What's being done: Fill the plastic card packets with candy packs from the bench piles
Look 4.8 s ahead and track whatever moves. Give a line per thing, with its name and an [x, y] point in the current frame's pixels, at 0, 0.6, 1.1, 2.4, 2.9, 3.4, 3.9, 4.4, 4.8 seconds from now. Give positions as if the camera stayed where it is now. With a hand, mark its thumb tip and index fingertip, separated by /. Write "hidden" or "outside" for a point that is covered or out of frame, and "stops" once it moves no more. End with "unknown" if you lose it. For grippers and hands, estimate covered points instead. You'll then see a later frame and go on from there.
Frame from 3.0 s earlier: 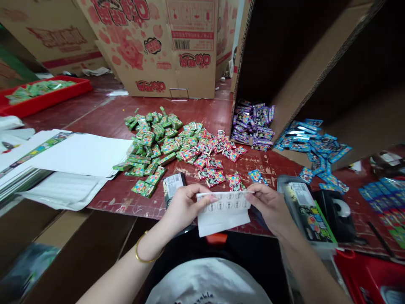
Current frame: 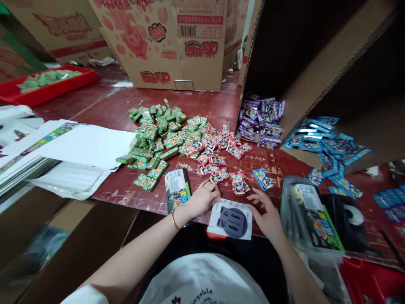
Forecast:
white sheet of hang-tab stickers: [230, 220] [196, 233] stops
black and green plastic card packet: [178, 191] [158, 204] [155, 205] outside [141, 302] [147, 266] [169, 285] [182, 281] [183, 283]
left hand: [221, 200]/[218, 200] [181, 198]/[174, 191] [174, 190]/[168, 188] [200, 255]/[205, 237] [172, 232]/[192, 213] [181, 206]/[171, 189] [201, 231]/[181, 212] [203, 230]/[193, 211] [206, 229]/[197, 214]
right hand: [251, 205]/[251, 193] [251, 209]/[268, 188] unknown

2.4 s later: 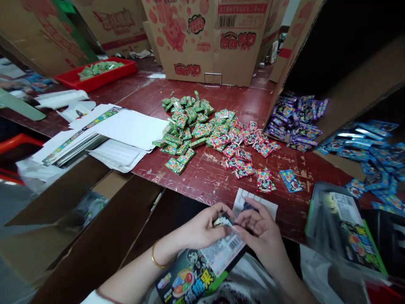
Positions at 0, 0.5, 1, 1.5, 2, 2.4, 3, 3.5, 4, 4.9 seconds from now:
black and green plastic card packet: [202, 266] [214, 244] [221, 219] [235, 236] [235, 240] [235, 241] [237, 243] [237, 242] [239, 244] [238, 215]
left hand: [232, 234]/[236, 219] [211, 207]/[222, 197] [218, 187]/[205, 172] [234, 213]/[215, 193] [233, 214]/[223, 195] [236, 214]/[227, 198] [241, 204]/[239, 200] [246, 197]/[242, 200] [253, 211]/[243, 202] [238, 177]/[225, 168]
right hand: [237, 225]/[246, 199] [247, 215]/[250, 189] [236, 232]/[257, 203] [257, 212]/[285, 198] [253, 206]/[263, 189] [254, 207]/[263, 188] [252, 206]/[263, 182] [256, 200]/[261, 185] [257, 200]/[256, 194] [250, 191]/[242, 192]

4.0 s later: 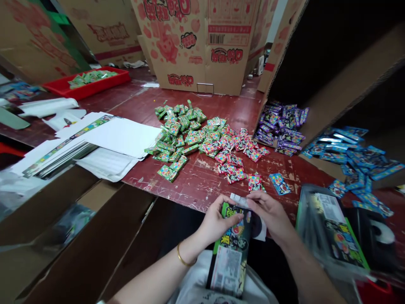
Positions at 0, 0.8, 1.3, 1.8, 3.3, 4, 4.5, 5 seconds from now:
black and green plastic card packet: [230, 249] [229, 220] outside hidden hidden hidden hidden hidden
black and green plastic card packet: [339, 230] [339, 230] [339, 230] [339, 230] [289, 230] [286, 206] [288, 189] [284, 177]
left hand: [243, 216]/[234, 207] [228, 182]/[217, 174] unknown
right hand: [247, 204]/[246, 199] [240, 196]/[233, 197] outside outside [331, 207]/[328, 217] [302, 205]/[301, 213] [299, 189]/[292, 183] [299, 182]/[296, 171]

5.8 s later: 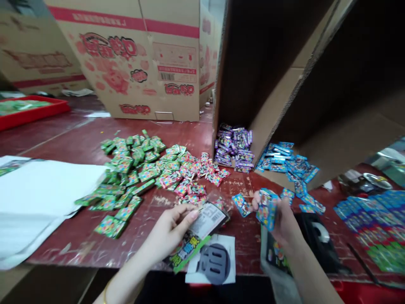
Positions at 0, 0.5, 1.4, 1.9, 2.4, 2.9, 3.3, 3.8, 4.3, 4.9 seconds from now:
black and green plastic card packet: [197, 235] [182, 280] [187, 273] [176, 252] [172, 256] [174, 268] [176, 271] [140, 279] [141, 265] [153, 273]
blue candy pack: [266, 209] [230, 216] [223, 230] hidden hidden hidden hidden hidden hidden hidden
purple candy pack: hidden hidden hidden [239, 165] [235, 184] [213, 236] [213, 237] hidden hidden hidden
red candy pack: hidden hidden hidden hidden hidden hidden hidden [190, 194] [204, 210] [194, 237]
left hand: [200, 215]/[202, 217] [195, 241]/[199, 246] [200, 237]/[200, 247] [184, 225]/[187, 233] [183, 221]/[186, 228] [188, 232]/[189, 243] [190, 237]/[191, 249] [158, 235]/[153, 252] [155, 226]/[157, 237] [171, 227]/[165, 245]
right hand: [273, 198]/[266, 203] [235, 216]/[243, 198] [221, 235]/[221, 228] [239, 165]/[240, 163] [237, 185]/[239, 174] [215, 224]/[218, 217] [208, 239]/[210, 229] [192, 197]/[189, 187] [202, 193]/[204, 190] [188, 219]/[192, 216]

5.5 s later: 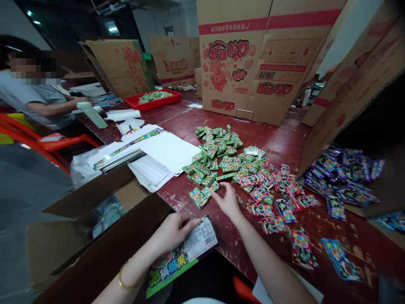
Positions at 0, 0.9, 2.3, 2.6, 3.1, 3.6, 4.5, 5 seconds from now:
black and green plastic card packet: [182, 255] [223, 251] [248, 237] [244, 227] [251, 234] [255, 246] [236, 270] [245, 280]
green candy pack: [199, 197] [288, 236] [246, 220] [246, 209] [253, 224] [258, 241] hidden hidden
green candy pack: [211, 189] [198, 198] stops
left hand: [203, 221]/[191, 234] [241, 223]/[231, 235] [239, 229]/[233, 210] [233, 220]/[225, 202] [236, 231]/[245, 224] [243, 243]/[251, 240] [263, 228]/[259, 222] [278, 250]/[274, 246]
right hand: [215, 193]/[220, 187] [299, 246]/[297, 236] [261, 229]/[256, 220] [260, 220]/[266, 208] [267, 235]/[264, 229] [267, 241]/[262, 239] [312, 272]/[307, 277] [301, 263]/[297, 261]

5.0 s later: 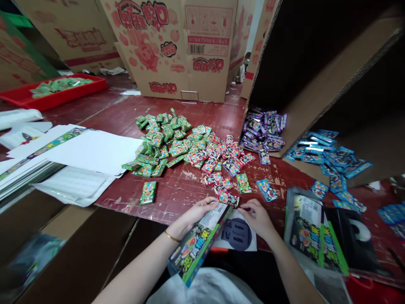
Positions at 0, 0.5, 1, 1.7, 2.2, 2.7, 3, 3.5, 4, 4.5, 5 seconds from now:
black and green plastic card packet: [200, 241] [207, 240] [197, 252] [195, 250] [198, 249] [199, 241] [200, 243] [200, 242] [200, 239] [220, 207] [187, 202]
left hand: [220, 206]/[220, 204] [225, 203]/[225, 201] [219, 211]/[220, 208] [216, 208]/[217, 207] [219, 206]/[217, 204] [230, 214]/[222, 193] [232, 216]/[226, 198] [231, 212]/[225, 196] [233, 213]/[227, 193] [236, 221]/[231, 192] [185, 191]/[175, 185]
right hand: [241, 207]/[239, 207] [241, 206]/[241, 210] [240, 203]/[240, 202] [236, 210]/[234, 185] [241, 198]/[247, 180] [235, 194]/[247, 172] [235, 196]/[245, 174] [246, 187]/[258, 174] [231, 197]/[241, 176] [239, 191]/[250, 170] [210, 216]/[227, 187]

